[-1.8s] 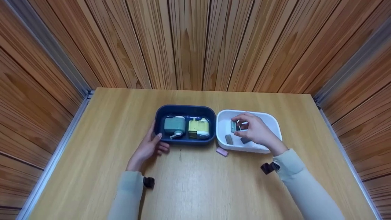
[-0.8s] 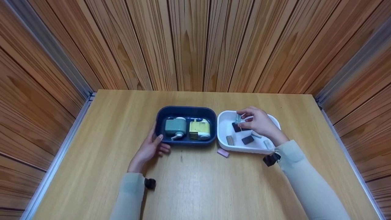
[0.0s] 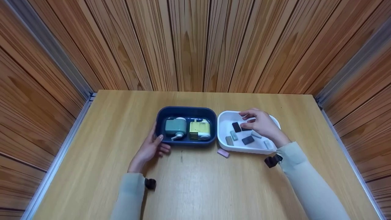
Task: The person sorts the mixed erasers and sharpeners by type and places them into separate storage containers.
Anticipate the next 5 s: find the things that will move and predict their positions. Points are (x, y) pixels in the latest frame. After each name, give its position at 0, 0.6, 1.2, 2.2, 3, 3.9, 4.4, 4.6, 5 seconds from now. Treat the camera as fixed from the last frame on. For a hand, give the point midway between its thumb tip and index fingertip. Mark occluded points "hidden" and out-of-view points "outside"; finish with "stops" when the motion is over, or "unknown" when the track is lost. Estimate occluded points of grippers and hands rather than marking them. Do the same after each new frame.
pink eraser: (223, 153) (223, 153) (223, 153) (223, 153) (223, 153) (223, 157) (225, 164) stops
right hand: (242, 121) (244, 121) (245, 124) (240, 143) (229, 160) (226, 162) (228, 166) stops

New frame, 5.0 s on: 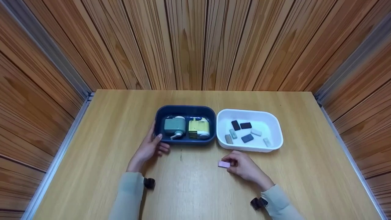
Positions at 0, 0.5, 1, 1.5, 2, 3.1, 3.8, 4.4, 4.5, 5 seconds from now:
pink eraser: (224, 164) (225, 165) (226, 165) (227, 162) (230, 158) (239, 147) (254, 127) (262, 122) stops
right hand: (227, 166) (228, 166) (229, 165) (231, 162) (232, 158) (241, 148) (257, 128) (267, 123) stops

